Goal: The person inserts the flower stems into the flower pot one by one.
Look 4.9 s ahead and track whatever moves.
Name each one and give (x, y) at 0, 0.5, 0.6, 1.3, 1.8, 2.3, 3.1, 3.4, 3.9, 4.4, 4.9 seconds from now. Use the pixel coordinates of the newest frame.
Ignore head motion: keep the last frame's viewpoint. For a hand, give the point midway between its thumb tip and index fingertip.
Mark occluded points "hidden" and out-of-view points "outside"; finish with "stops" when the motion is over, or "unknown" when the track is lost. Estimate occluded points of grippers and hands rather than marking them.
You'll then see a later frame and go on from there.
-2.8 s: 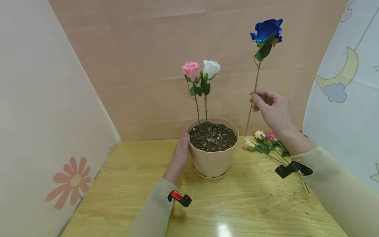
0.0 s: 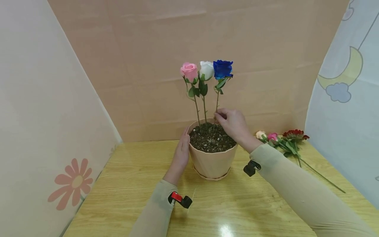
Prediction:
right hand: (217, 116) (217, 116) (217, 116) (218, 113) (218, 112) (219, 112) (236, 107) (251, 109) (278, 118) (292, 131) (304, 141)

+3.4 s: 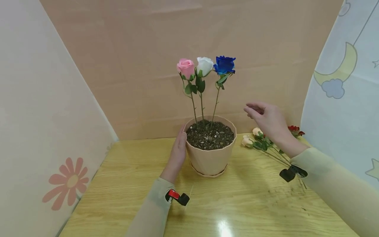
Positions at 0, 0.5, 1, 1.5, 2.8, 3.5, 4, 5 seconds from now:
red sunflower: (295, 134) (295, 134) (295, 134) (295, 134) (295, 134) (295, 134) (296, 154) (295, 150)
right hand: (249, 107) (276, 116) (290, 128) (301, 138) (311, 157) (307, 161) (308, 158) (301, 156)

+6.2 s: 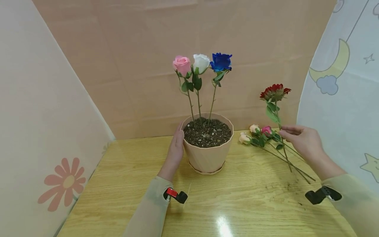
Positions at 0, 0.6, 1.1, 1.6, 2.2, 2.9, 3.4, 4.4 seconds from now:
red sunflower: (279, 122) (267, 99) (263, 77) (248, 71) (233, 82) (227, 88) (226, 91) (226, 92)
right hand: (285, 130) (268, 113) (257, 96) (241, 89) (229, 98) (225, 106) (222, 108) (222, 110)

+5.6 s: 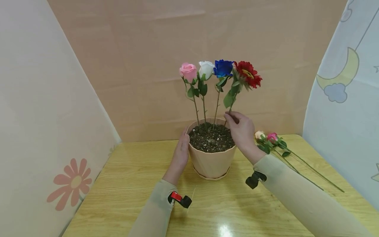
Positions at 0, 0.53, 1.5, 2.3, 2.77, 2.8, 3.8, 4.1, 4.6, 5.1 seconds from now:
red sunflower: (235, 97) (237, 98) (240, 98) (230, 97) (227, 96) (227, 97) (230, 99) (233, 99) (238, 99) (243, 99)

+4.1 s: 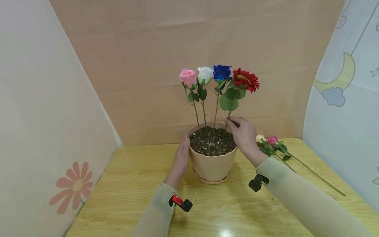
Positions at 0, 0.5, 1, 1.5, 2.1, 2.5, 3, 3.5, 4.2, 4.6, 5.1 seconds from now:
red sunflower: (232, 103) (237, 103) (242, 103) stops
right hand: (229, 119) (230, 120) (233, 120) (236, 120) (270, 129) (288, 138) (296, 145) (307, 156) (306, 159) stops

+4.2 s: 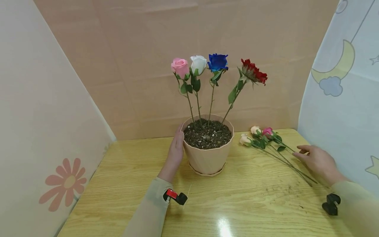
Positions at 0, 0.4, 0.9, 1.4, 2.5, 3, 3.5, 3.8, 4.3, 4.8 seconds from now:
magenta rose: (285, 145) (285, 145) (288, 145) (288, 149) (301, 110) (279, 97) (252, 88) (234, 84) (207, 90) (201, 92)
right hand: (301, 151) (300, 152) (301, 152) (300, 156) (304, 127) (278, 115) (250, 104) (233, 100) (208, 103) (202, 104)

